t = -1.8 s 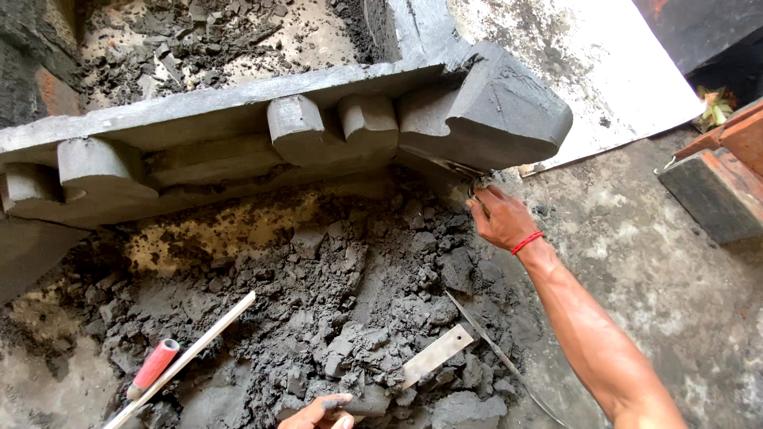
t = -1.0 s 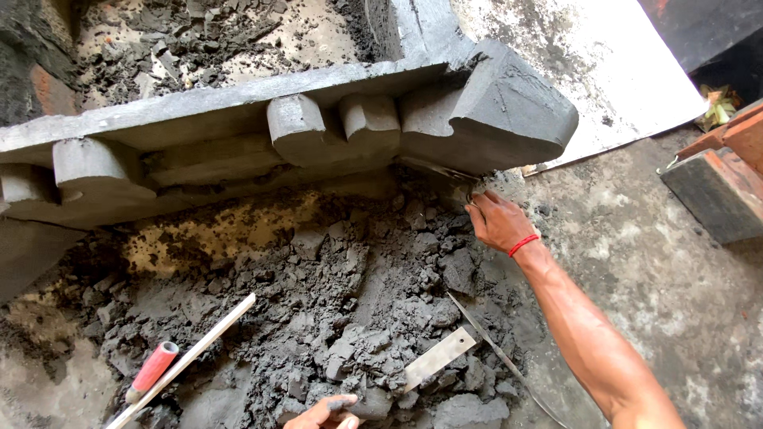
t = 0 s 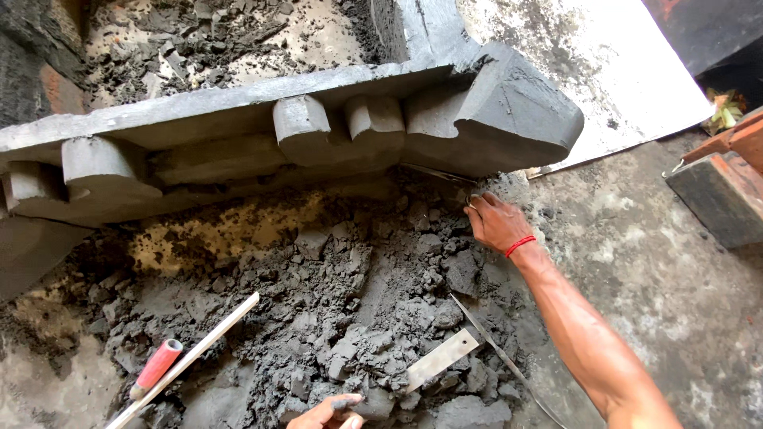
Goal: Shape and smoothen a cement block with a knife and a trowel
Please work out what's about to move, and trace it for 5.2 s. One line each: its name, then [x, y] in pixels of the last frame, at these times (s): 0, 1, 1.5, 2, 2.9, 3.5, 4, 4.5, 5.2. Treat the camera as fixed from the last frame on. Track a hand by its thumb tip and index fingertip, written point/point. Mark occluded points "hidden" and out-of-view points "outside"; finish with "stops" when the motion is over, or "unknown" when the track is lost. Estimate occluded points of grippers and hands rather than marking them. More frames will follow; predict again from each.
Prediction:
trowel with wooden handle: [453, 187] [464, 184] [452, 187] [434, 256] [483, 382] outside [408, 217] [364, 280] outside
flat steel ruler: [441, 359] [441, 359] [441, 359] [441, 359] [438, 363] [456, 384] [452, 358] [301, 413] [288, 382]
left hand: [361, 418]/[362, 400] [362, 417]/[364, 400] [359, 396]/[360, 390] [374, 423]/[381, 402] [417, 406]/[415, 378] [448, 424]/[434, 390] [455, 415]/[438, 368] [268, 428]/outside [320, 377]/[294, 387]
right hand: [466, 209]/[470, 204] [483, 206]/[484, 199] [466, 207]/[471, 207] [449, 254]/[471, 264] [493, 374]/[513, 391] outside [428, 226]/[442, 230] [382, 273]/[399, 275] outside

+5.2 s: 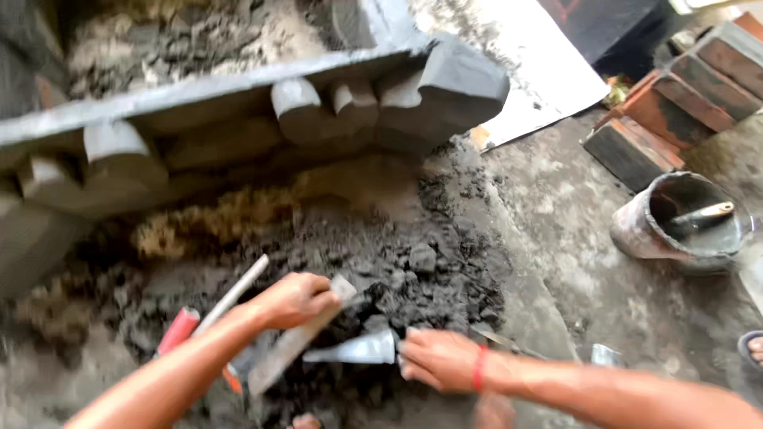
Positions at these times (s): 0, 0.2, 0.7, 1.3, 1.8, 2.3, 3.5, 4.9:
trowel with wooden handle: [372, 349] [368, 388] [368, 388] hidden hidden hidden hidden hidden
long double-ended carving knife: [515, 348] [552, 362] [525, 319] [423, 206] [405, 148] [400, 145] [406, 173] [395, 161]
left hand: [340, 293]/[319, 306] [352, 263]/[345, 267] [413, 249]/[409, 243] [390, 141]/[393, 154] [399, 149]/[399, 154] [397, 148]/[396, 150] [387, 144]/[397, 157] [385, 149]/[390, 154]
right hand: [405, 369]/[414, 360] [477, 343]/[476, 338] [518, 332]/[509, 305] [418, 220]/[417, 204] [406, 156]/[404, 145] [399, 154]/[397, 145] [406, 188]/[402, 181] [390, 168]/[390, 158]

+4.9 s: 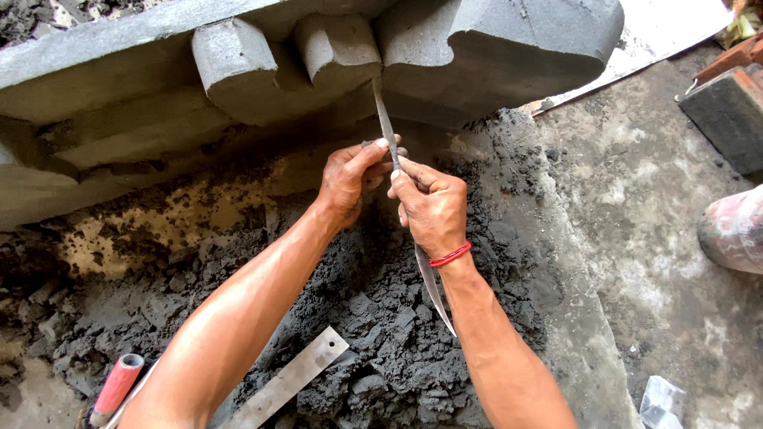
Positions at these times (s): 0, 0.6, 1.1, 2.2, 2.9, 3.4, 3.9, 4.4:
long double-ended carving knife: [399, 179] [392, 183] [387, 187] [363, 204] [346, 208] [338, 216] [341, 222] [333, 215]
left hand: [389, 140]/[397, 144] [370, 149]/[384, 141] [361, 154]/[375, 144] [344, 168]/[357, 161] [322, 170]/[334, 167] [312, 173]/[326, 171] [317, 174]/[325, 176] [307, 176]/[316, 184]
right hand: [395, 176]/[397, 157] [385, 182]/[388, 160] [375, 185]/[377, 161] [354, 198]/[351, 182] [329, 196]/[327, 186] [322, 189]/[316, 192] [334, 221]/[334, 205] [320, 205]/[320, 189]

